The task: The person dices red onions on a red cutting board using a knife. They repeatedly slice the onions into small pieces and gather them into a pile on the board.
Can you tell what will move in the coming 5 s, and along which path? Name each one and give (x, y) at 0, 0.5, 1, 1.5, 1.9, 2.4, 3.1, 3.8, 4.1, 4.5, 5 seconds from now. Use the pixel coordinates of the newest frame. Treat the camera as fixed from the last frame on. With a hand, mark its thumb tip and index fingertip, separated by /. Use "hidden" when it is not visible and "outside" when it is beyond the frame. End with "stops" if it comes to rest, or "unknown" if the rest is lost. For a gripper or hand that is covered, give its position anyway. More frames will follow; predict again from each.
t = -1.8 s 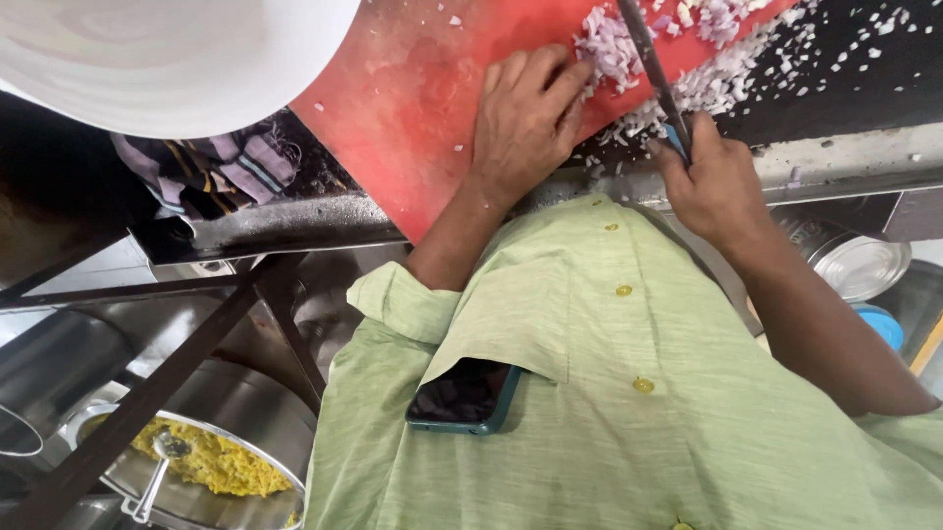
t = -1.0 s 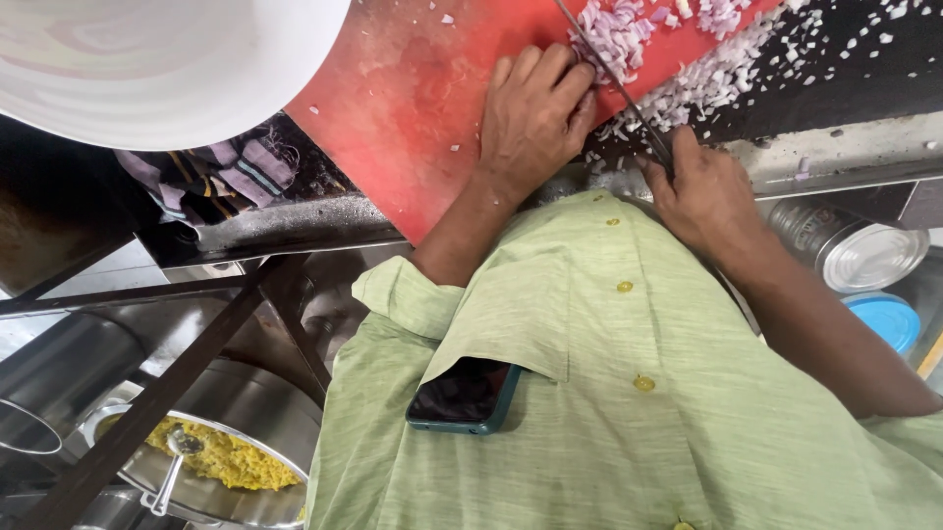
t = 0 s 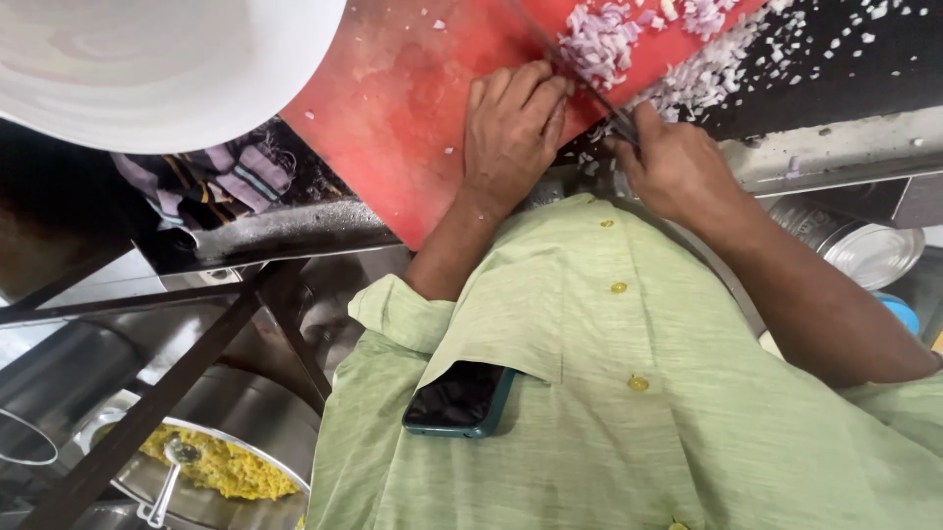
knife with blue and black handle: (584, 82) (619, 80) (589, 78) (598, 90) (592, 98) (633, 67) (640, 62) (624, 81) (594, 72) (592, 75) (602, 82)
pile of diced red onion: (597, 44) (597, 39) (604, 37) (611, 40) (615, 40) (610, 51) (612, 44) (615, 39) (613, 34) (610, 39) (607, 47)
left hand: (567, 99)/(566, 77) (576, 91)/(570, 74) (579, 93)/(574, 79) (565, 104)/(560, 87) (572, 100)/(568, 88) (589, 108)/(579, 68) (587, 86)/(581, 54) (574, 88)/(570, 65) (576, 87)/(569, 68) (566, 88)/(560, 72) (562, 81)/(553, 59)
right hand: (623, 145)/(649, 134) (636, 153)/(670, 148) (630, 156)/(660, 143) (634, 161)/(670, 151) (636, 160)/(669, 150) (648, 142)/(676, 144) (655, 137)/(687, 125) (648, 153)/(681, 131) (629, 143)/(662, 130) (631, 147)/(659, 131) (641, 145)/(671, 130)

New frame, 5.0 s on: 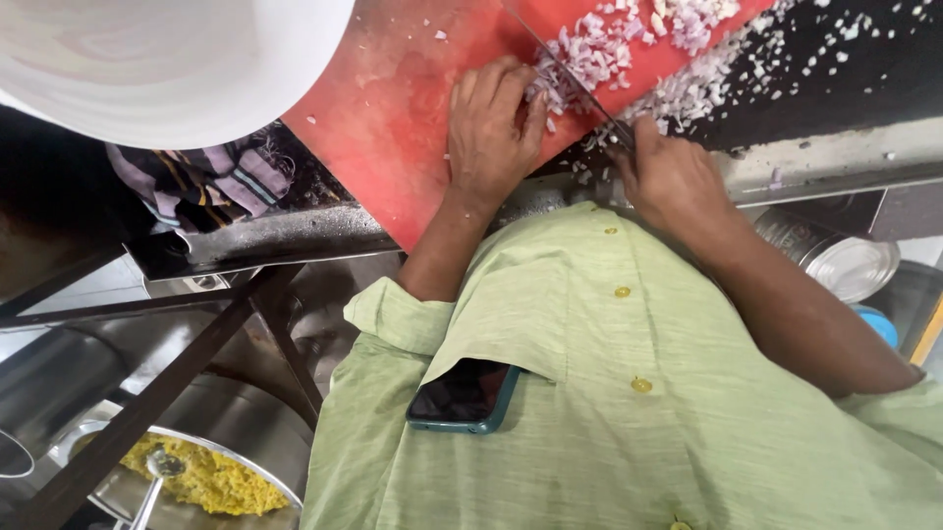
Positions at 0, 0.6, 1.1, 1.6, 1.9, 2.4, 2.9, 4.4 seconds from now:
knife with blue and black handle: (584, 91) (605, 79) (612, 83) (590, 85) (590, 97) (582, 82) (595, 87) (636, 18)
left hand: (545, 91)/(536, 71) (527, 105)/(511, 78) (573, 90)/(559, 62) (552, 98)/(542, 71) (538, 100)/(525, 83) (532, 101)/(519, 99) (531, 64)/(526, 42) (408, 75)/(337, 52)
right hand: (622, 152)/(651, 138) (622, 144)/(654, 130) (632, 158)/(664, 151) (621, 152)/(651, 136) (628, 163)/(660, 143) (612, 150)/(642, 134) (625, 154)/(656, 144) (704, 99)/(730, 89)

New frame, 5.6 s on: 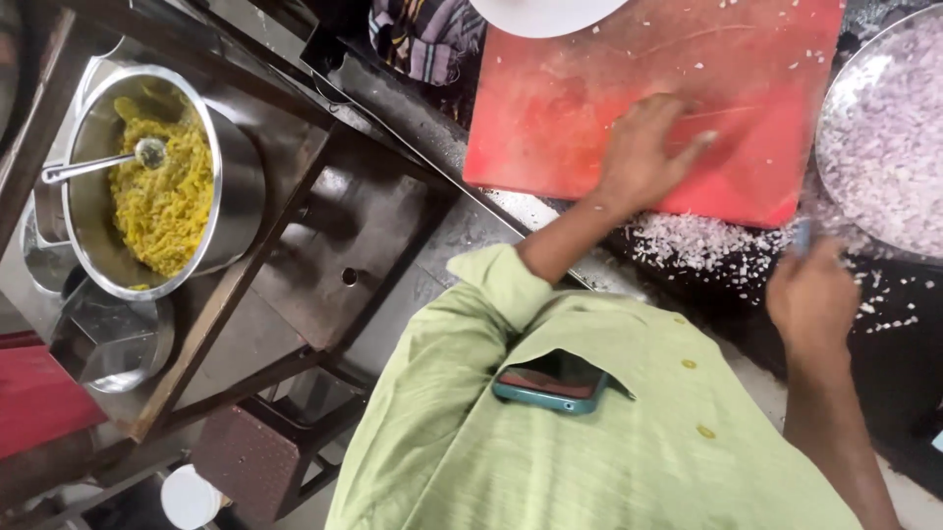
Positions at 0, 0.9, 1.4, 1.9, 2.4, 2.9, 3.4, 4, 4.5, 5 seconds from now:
knife with blue and black handle: (806, 191) (841, 297) (807, 265) (765, 286) (782, 301) (770, 297) (785, 300) (773, 289) (784, 308) (781, 328)
peeled dark purple onion: hidden hidden hidden (617, 158) (699, 203) stops
peeled light purple onion with root nub: hidden hidden hidden hidden hidden hidden hidden outside (696, 127) (756, 211)
left hand: (711, 140)/(694, 107) outside (573, 2)/outside (644, 168)/(615, 128) (631, 101)/(587, 35) (704, 63)/(670, 4) outside (568, 5)/outside (679, 144)/(698, 109) (761, 236)/(764, 189)
right hand: (792, 259)/(817, 262) (812, 339)/(839, 337) (794, 326)/(815, 319) (770, 339)/(786, 330) (778, 355)/(797, 344) (759, 355)/(781, 346) (756, 357)/(777, 355) (752, 343)/(774, 339) (776, 362)/(801, 356) (759, 390)/(768, 393)

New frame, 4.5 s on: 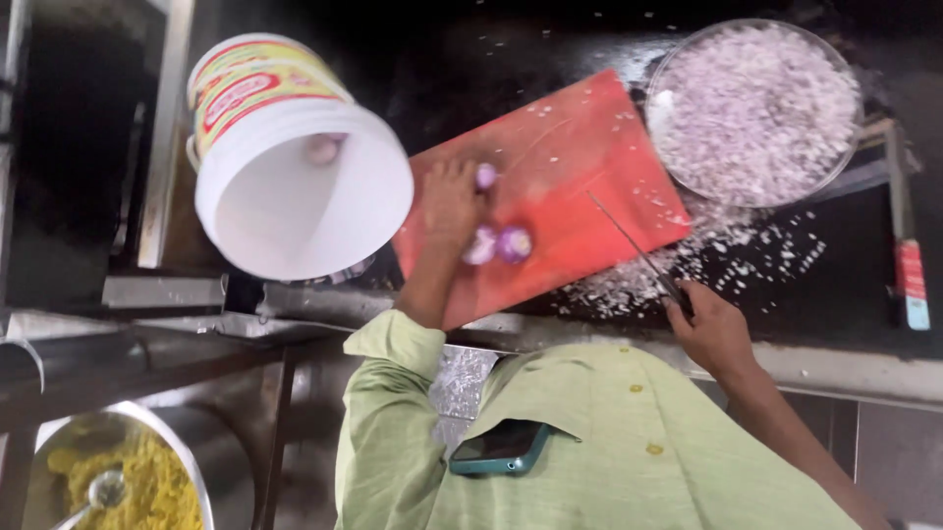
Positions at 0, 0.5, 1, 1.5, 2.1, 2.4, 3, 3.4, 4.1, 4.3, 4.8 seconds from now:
knife with blue and black handle: (641, 253) (650, 268) (716, 236) (657, 255) (641, 267) (639, 275) (621, 257) (631, 272) (617, 253) (621, 264) (613, 256)
peeled light purple onion with root nub: (483, 177) (556, 212) (585, 254) (593, 240) (594, 235) (593, 234) (593, 229) stops
left hand: (483, 194)/(475, 165) (572, 226)/(549, 194) (587, 267)/(575, 238) (586, 263)/(587, 220) (591, 254)/(593, 232) (587, 254)/(595, 234) (593, 249)/(592, 232) (588, 248)/(588, 233) stops
right hand: (667, 295)/(679, 278) (673, 325)/(683, 321) (728, 287)/(735, 277) (683, 318)/(700, 310) (671, 321)/(690, 311) (673, 330)/(701, 338) (651, 311)/(676, 310) (668, 329)/(695, 326) (645, 299)/(665, 294) (652, 313)/(676, 307) (640, 302)/(661, 297)

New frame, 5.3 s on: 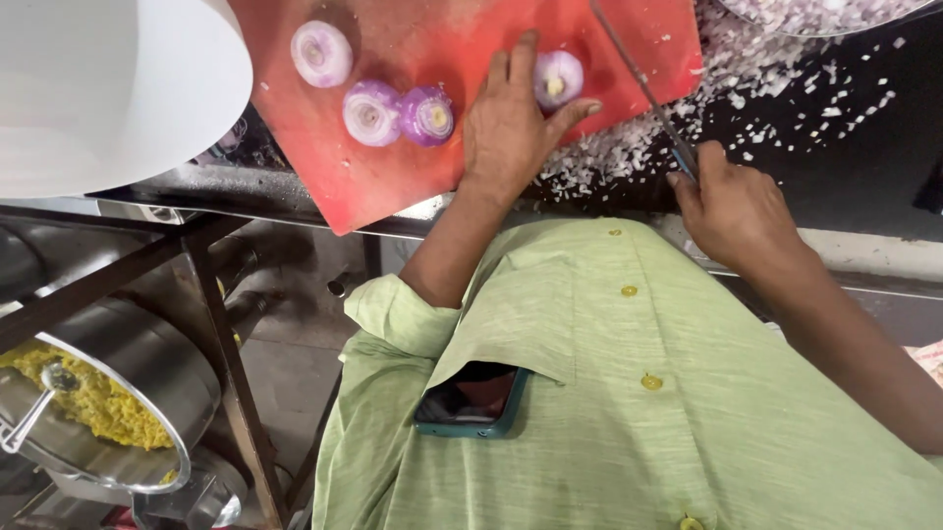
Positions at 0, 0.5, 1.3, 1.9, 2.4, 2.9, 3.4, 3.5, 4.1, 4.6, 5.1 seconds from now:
knife with blue and black handle: (648, 94) (640, 107) (630, 141) (608, 106) (621, 130) (599, 103) (648, 93) (638, 101) (627, 125) (609, 106) (597, 98)
peeled light purple onion with root nub: (556, 79) (566, 91) (576, 81) (578, 73) (575, 74) (569, 71) (569, 79) (568, 73) (583, 71) (583, 68) (577, 63)
left hand: (585, 109)/(528, 38) (576, 123)/(570, 69) (573, 108)/(573, 80) (573, 105)/(572, 75) (569, 104)/(564, 74) (571, 101)/(558, 72) (567, 112)/(570, 45) (584, 101)/(553, 42) (577, 98)/(580, 75) (577, 96)/(579, 74) (573, 91)/(566, 74)
right hand: (674, 179)/(706, 171) (672, 186)/(702, 180) (661, 209)/(690, 204) (634, 180)/(661, 175) (657, 210)/(686, 204) (630, 173)/(657, 169) (664, 180)/(694, 176) (660, 187)/(688, 184) (656, 199)/(684, 197) (636, 184)/(663, 180) (627, 173)/(654, 164)

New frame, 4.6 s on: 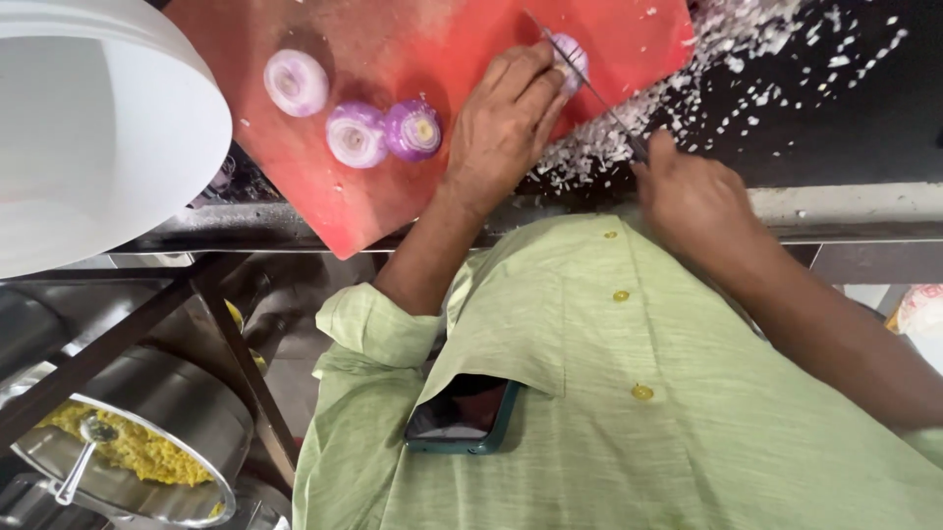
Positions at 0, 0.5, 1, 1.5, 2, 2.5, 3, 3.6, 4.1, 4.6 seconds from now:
knife with blue and black handle: (600, 97) (586, 90) (637, 75) (613, 102) (601, 93) (598, 96) (593, 95) (601, 78) (574, 85) (562, 77)
peeled light purple onion with root nub: (566, 65) (559, 61) (538, 74) (554, 70) (551, 68) (547, 57) (545, 50) stops
left hand: (564, 95)/(563, 72) (559, 91)/(550, 74) (571, 93)/(515, 16) (547, 105)/(549, 73) (549, 97)/(545, 63) (539, 95)/(535, 64) (539, 89)/(530, 56) (544, 90)/(523, 50) (538, 91)/(520, 51) (537, 90)/(519, 42)
right hand: (638, 176)/(666, 167) (627, 164)/(654, 151) (661, 173)/(694, 168) (660, 191)/(694, 180) (641, 167)/(674, 155) (644, 175)/(677, 164) (645, 185)/(677, 171) (628, 161)/(660, 153) (620, 173)/(651, 158) (598, 147)/(624, 132)

